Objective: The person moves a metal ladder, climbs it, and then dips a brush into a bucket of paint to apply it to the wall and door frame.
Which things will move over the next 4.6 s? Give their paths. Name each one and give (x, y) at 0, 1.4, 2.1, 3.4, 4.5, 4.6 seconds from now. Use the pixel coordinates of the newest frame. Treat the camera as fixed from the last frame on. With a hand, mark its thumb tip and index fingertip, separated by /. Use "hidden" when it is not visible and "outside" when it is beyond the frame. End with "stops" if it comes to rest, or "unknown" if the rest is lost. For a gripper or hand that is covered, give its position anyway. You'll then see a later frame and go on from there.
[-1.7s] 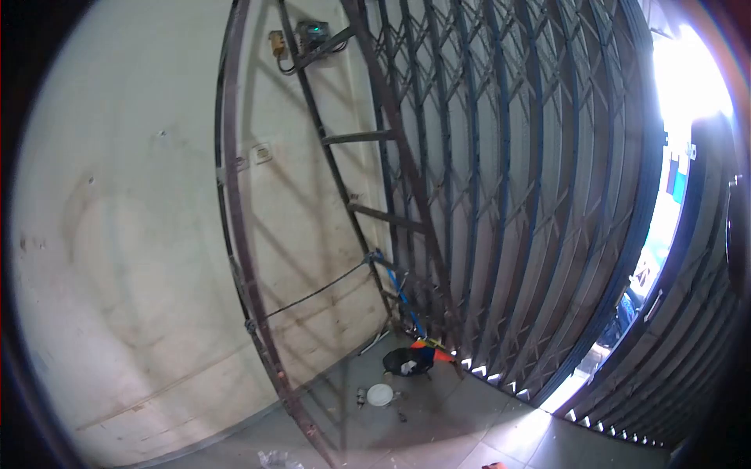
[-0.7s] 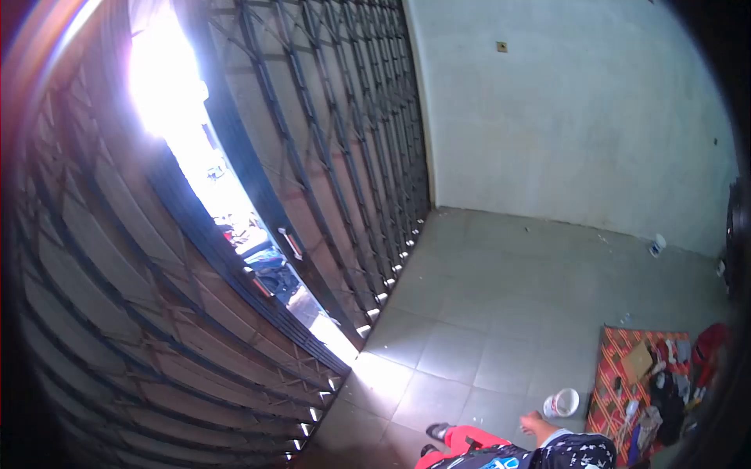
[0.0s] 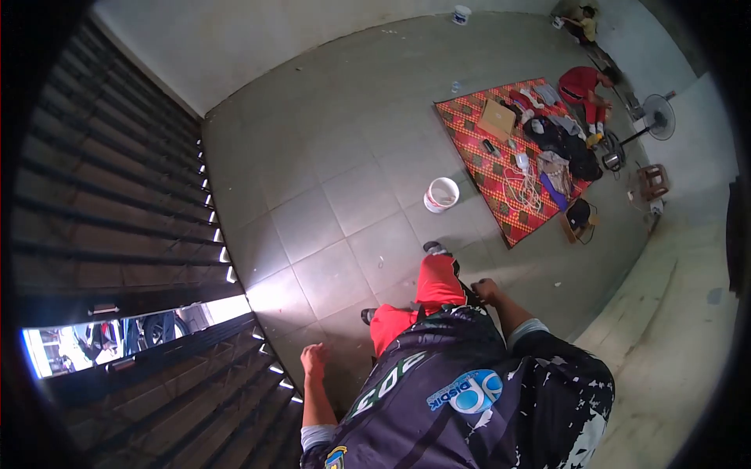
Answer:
white paint bucket: (441, 195) (441, 195) (431, 180) (277, 72) (193, 63) (187, 65)
wooden-handled paintbrush: hidden (447, 203) (437, 178) (261, 69) (191, 51) (193, 53)
left hand: (315, 342)/(316, 341) (499, 299)/(465, 328) (444, 293)/(441, 300) (253, 72)/(247, 79) (181, 73)/(179, 80) (176, 75)/(174, 83)
right hand: (469, 282)/(471, 287) (451, 207)/(451, 209) (441, 174)/(448, 181) (262, 58)/(259, 60) (189, 50)/(195, 47) (192, 51)/(197, 50)

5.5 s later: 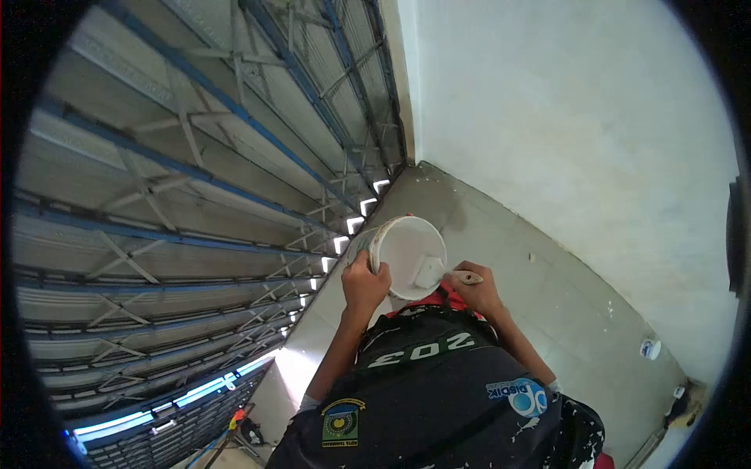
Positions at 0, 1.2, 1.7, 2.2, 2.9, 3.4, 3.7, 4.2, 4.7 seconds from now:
white paint bucket: (406, 258) (435, 165) (423, 144) (386, 123) (392, 150) (398, 143) (397, 138) (400, 137) (406, 136)
wooden-handled paintbrush: (442, 274) (478, 164) (463, 153) (421, 23) outside outside outside hidden hidden
left hand: (381, 260)/(372, 260) (405, 168)/(403, 174) (394, 144)/(390, 139) (354, 127)/(350, 133) (363, 152)/(362, 151) (370, 143)/(371, 139) (374, 135)/(365, 141) (377, 134)/(369, 139) (380, 133)/(381, 130)
right hand: (450, 271)/(453, 270) (484, 156)/(488, 167) (466, 145)/(469, 157) (443, 8)/(442, 20) unknown

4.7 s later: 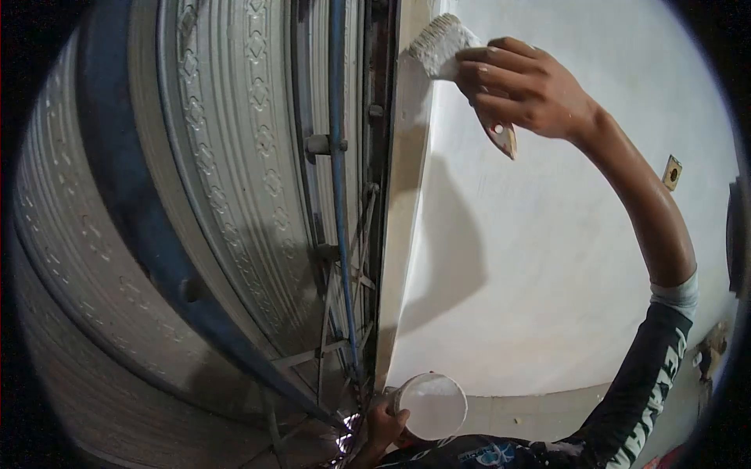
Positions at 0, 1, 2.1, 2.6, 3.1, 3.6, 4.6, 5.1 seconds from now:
wooden-handled paintbrush: (462, 73) (434, 224) (423, 218) (437, 160) (428, 247) (410, 268) (417, 279) (407, 278)
left hand: (403, 412)/(398, 403) (406, 406)/(397, 402) (404, 410)/(398, 405) (405, 409)/(396, 407) (405, 408)/(398, 402) (401, 411)/(396, 406) (397, 415)/(387, 416) (398, 415)/(389, 416)
right hand: (482, 108)/(477, 93) (451, 249)/(459, 242) (434, 251)/(435, 242) (441, 197)/(448, 188) (444, 281)/(449, 273) (419, 294)/(419, 288) (431, 300)/(430, 296) (413, 303)/(414, 299)

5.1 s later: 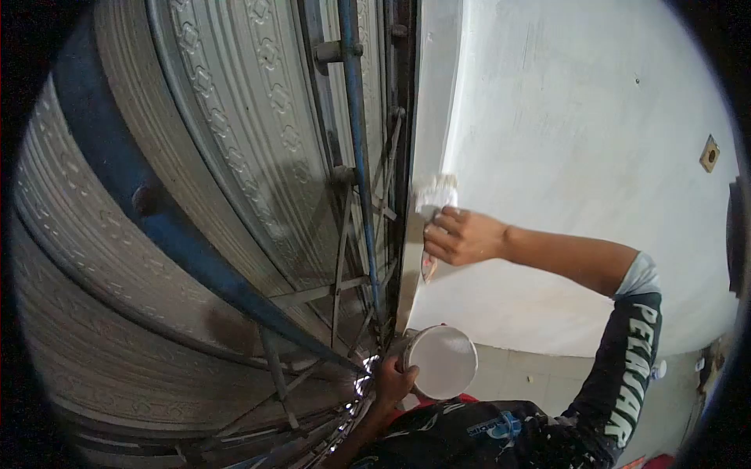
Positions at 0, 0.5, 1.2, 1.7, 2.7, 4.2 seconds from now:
white paint bucket: (440, 362) (435, 369) (436, 392) (431, 378) (440, 365) (437, 370)
wooden-handled paintbrush: (435, 213) (484, 235) (485, 286) (475, 191) (448, 209) (445, 190)
left hand: (416, 364)/(407, 364) (410, 370)/(401, 371) (409, 391)/(401, 388) (405, 380)/(398, 374) (419, 370)/(407, 374) (416, 373)/(408, 371)
right hand: (441, 242)/(441, 237) (491, 237)/(486, 236) (491, 291)/(493, 282) (491, 216)/(488, 197) (458, 236)/(461, 232) (449, 217)/(448, 214)

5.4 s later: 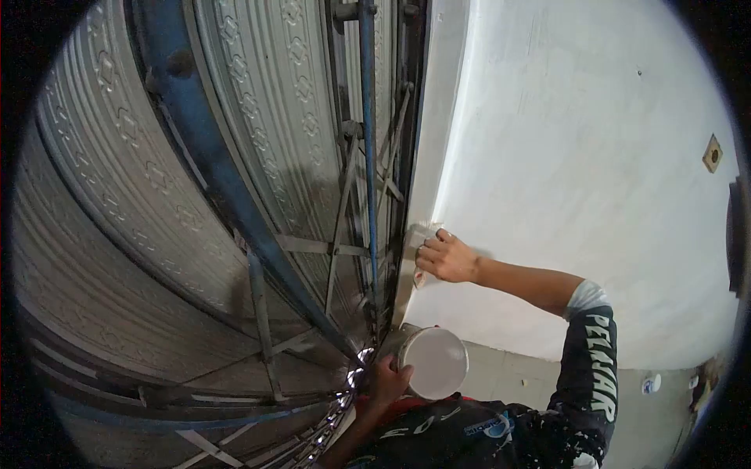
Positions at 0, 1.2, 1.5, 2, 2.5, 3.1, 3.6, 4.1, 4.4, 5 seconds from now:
white paint bucket: (432, 362) (431, 363) (432, 365) (433, 366) (434, 363) (430, 362) (417, 370) (413, 379) stops
wooden-handled paintbrush: (422, 249) (451, 208) (427, 261) (449, 227) (443, 242) (464, 265) (453, 360) (408, 374) (403, 379) (432, 367)
left hand: (410, 366)/(401, 362) (406, 366)/(394, 369) (404, 370)/(399, 360) (408, 368)/(396, 372) (408, 367)/(402, 357) (404, 370)/(393, 375) (391, 373)/(385, 376) (391, 385)/(387, 380) (394, 390)/(390, 388) (390, 391)/(384, 396)
right hand: (427, 263)/(426, 259) (454, 230)/(450, 222) (433, 274)/(432, 271) (452, 243)/(453, 238) (448, 261)/(445, 254) (461, 271)/(462, 267) (461, 355)/(462, 356) (407, 372)/(411, 373) (402, 379)/(407, 381) (433, 364)/(440, 366)

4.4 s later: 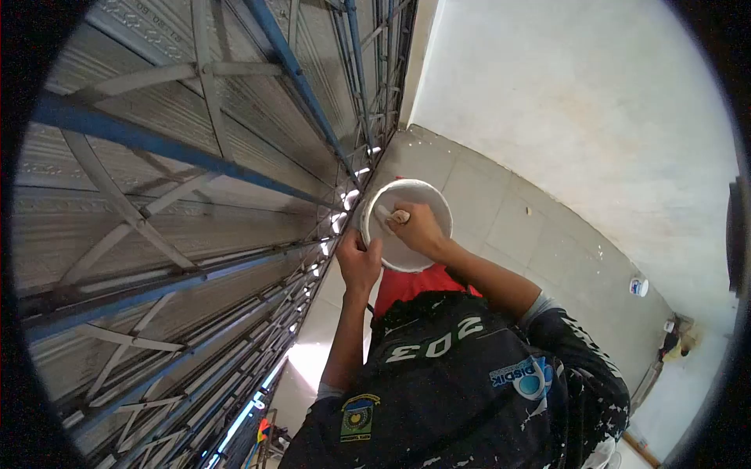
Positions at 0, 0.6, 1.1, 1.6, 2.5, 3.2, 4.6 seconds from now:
white paint bucket: (406, 225) (402, 224) (405, 215) (406, 207) (395, 193) (393, 183) (395, 181)
wooden-handled paintbrush: (391, 217) (429, 208) (451, 206) (448, 200) (431, 201) (432, 162) (434, 161)
left hand: (375, 237)/(370, 232) (370, 235)/(363, 243) (376, 223)/(371, 224) (377, 212)/(370, 215) (371, 199)/(363, 200) (366, 193)/(361, 195) (374, 179)/(369, 184)
right hand: (389, 218)/(395, 219) (432, 205)/(441, 207) (466, 196)/(465, 197) (471, 190)/(470, 198) (434, 200)/(439, 202) (445, 151)/(442, 158) (448, 161)/(448, 163)

